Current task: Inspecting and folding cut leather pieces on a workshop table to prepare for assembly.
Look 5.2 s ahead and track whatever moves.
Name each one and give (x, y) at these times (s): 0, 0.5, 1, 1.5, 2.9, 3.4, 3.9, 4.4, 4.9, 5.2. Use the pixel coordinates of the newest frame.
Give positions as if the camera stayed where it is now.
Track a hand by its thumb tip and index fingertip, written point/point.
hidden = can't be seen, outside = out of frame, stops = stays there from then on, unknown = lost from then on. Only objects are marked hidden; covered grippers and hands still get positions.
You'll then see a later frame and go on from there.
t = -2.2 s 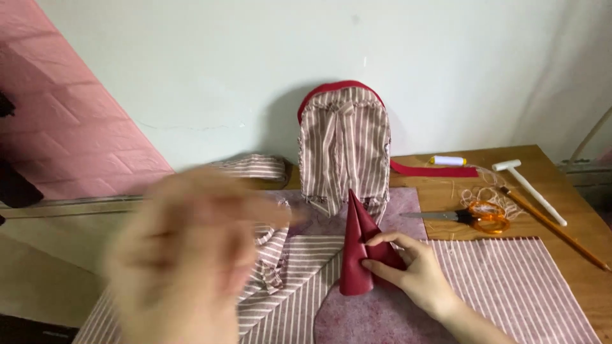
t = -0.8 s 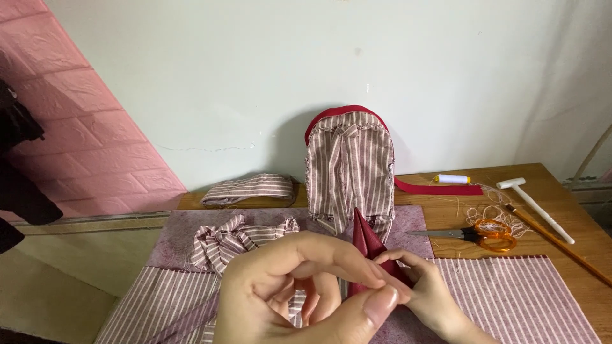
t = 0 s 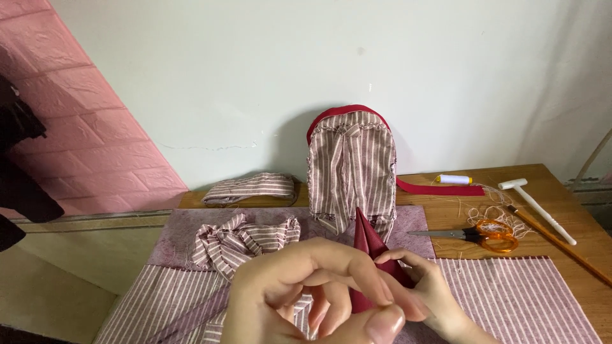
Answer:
red leather piece: (372, 253) (372, 254) (373, 256) (373, 258) (372, 265) (373, 264) (375, 266) (371, 267) stops
left hand: (409, 305)/(384, 308) (408, 314)/(386, 308) (407, 319)/(402, 312) (408, 326)/(392, 309) (279, 299)/(260, 329) unknown

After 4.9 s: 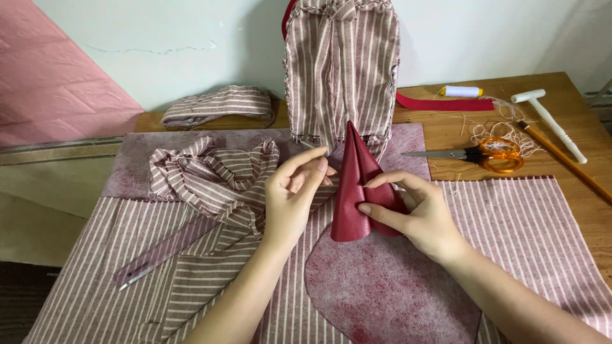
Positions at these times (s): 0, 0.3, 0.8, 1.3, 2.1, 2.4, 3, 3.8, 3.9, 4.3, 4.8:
red leather piece: (360, 190) (358, 192) (360, 194) (356, 203) (361, 218) (362, 218) (361, 216) (360, 215) (361, 215) (362, 212) (363, 210)
left hand: (325, 166)/(329, 151) (314, 168)/(326, 172) (328, 167)/(335, 164) (353, 181)/(330, 151) (361, 192)/(341, 153) (363, 192)/(365, 167) (358, 190)/(356, 157) (359, 189)/(354, 152) (359, 189)/(351, 149) (365, 194)/(362, 173) (368, 191)/(364, 176)
right hand: (358, 212)/(364, 187) (359, 213)/(364, 189) (362, 214)/(367, 190) (356, 225)/(360, 195) (356, 230)/(363, 173) (357, 231)/(366, 168) (361, 213)/(362, 196) (358, 222)/(362, 194) (359, 222)/(364, 194) stops

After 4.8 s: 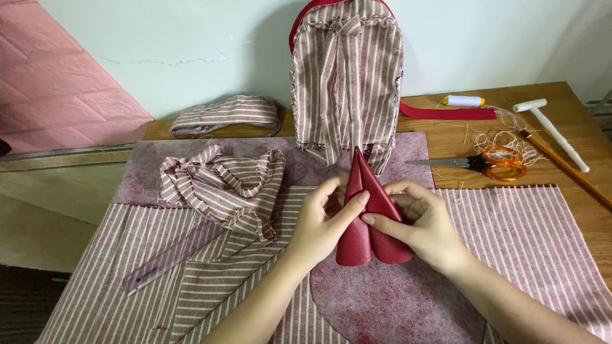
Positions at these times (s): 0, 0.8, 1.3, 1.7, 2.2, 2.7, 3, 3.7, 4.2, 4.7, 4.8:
red leather piece: (366, 214) (372, 216) (375, 218) (374, 222) (364, 214) (361, 227) (361, 228) (364, 230) (360, 231) (363, 223) (369, 212)
left hand: (371, 195)/(368, 180) (374, 199)/(370, 185) (369, 201)/(365, 183) (375, 202)/(365, 185) (365, 193)/(355, 181) (353, 178)/(354, 170) (347, 174)/(351, 170) (345, 185)/(358, 180) (339, 182)/(355, 181) (342, 187)/(355, 178) (364, 198)/(364, 186)
right hand: (362, 223)/(372, 198) (377, 201)/(374, 196) (383, 200)/(376, 199) (377, 209)/(379, 199) (363, 227)/(367, 223) (355, 239)/(359, 236) (355, 240)/(358, 235) (361, 241)/(356, 231) (359, 242)/(359, 240) (366, 238)/(361, 220) (369, 231)/(368, 215)

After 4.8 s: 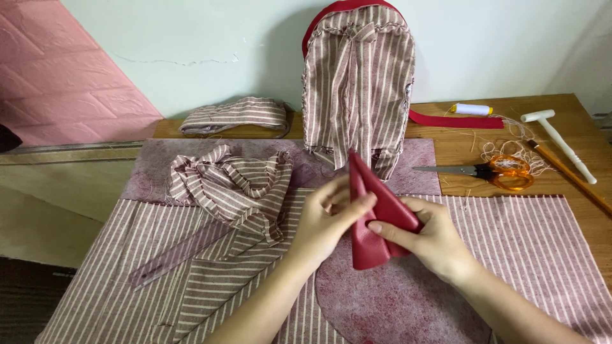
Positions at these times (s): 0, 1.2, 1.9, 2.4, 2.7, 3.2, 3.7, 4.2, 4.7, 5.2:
red leather piece: (376, 216) (371, 213) (371, 212) (371, 213) (372, 214) (368, 229) (366, 238) (371, 226) (374, 206) (377, 207)
left hand: (372, 201)/(372, 190) (375, 206)/(367, 185) (378, 206)/(365, 181) (376, 205)/(364, 179) (377, 203)/(365, 178) (352, 186)/(365, 182) (339, 177)/(358, 181) (351, 188)/(369, 183) (374, 202)/(369, 194) (377, 203)/(372, 193)
right hand: (375, 234)/(374, 218) (381, 208)/(375, 209) (372, 217)/(372, 205) (371, 219)/(373, 208) (365, 229)/(369, 229) (370, 242)/(367, 242) (368, 250)/(367, 249) (373, 238)/(372, 237) (373, 216)/(375, 200) (383, 203)/(380, 208)

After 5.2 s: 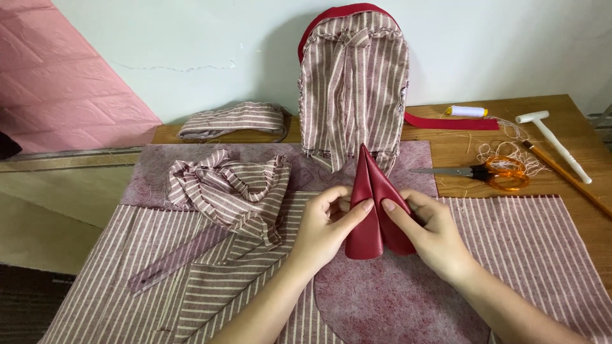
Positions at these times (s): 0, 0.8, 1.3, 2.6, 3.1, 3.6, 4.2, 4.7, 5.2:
red leather piece: (375, 209) (382, 217) (384, 227) (383, 225) (385, 232) (388, 232) (388, 235) (385, 239) (386, 240)
left hand: (375, 205)/(369, 195) (379, 215)/(373, 196) (381, 230)/(383, 211) (376, 215)/(363, 178) (377, 222)/(382, 174) (382, 223)/(381, 171) (382, 215)/(379, 169) (370, 204)/(376, 174) (372, 208)/(359, 169)
right hand: (381, 205)/(377, 210) (388, 208)/(376, 208) (393, 224)/(373, 210) (382, 212)/(380, 199) (380, 211)/(376, 200) (382, 208)/(377, 198) stops

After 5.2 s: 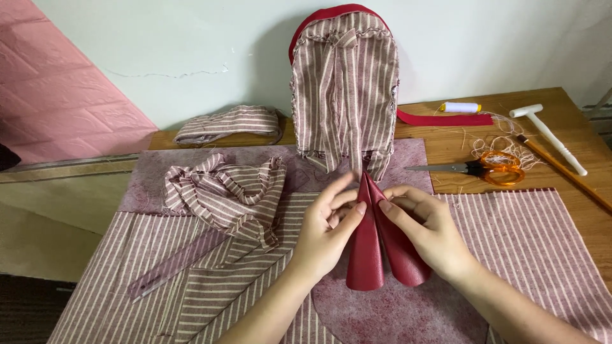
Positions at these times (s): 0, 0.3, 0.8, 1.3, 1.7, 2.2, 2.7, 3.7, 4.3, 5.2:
red leather piece: (382, 240) (384, 244) (386, 255) (389, 262) (393, 268) (392, 267) (390, 277) (393, 275) (388, 277) (383, 283)
left hand: (366, 208)/(352, 170) (370, 208)/(363, 184) (371, 210)/(367, 197) (371, 207)/(364, 196) (373, 207)/(368, 201) (371, 213)/(369, 208) (372, 225)/(370, 217) (377, 217)/(373, 212) (376, 227)/(377, 221) (381, 236)/(392, 226)
right hand: (380, 208)/(372, 203) (383, 207)/(374, 205) (380, 216)/(375, 214) (379, 216)/(372, 212) (379, 218)/(374, 214) (383, 218)/(378, 214) (384, 233)/(375, 229) (387, 217)/(379, 214) (388, 227)/(378, 228) (385, 237)/(380, 234)

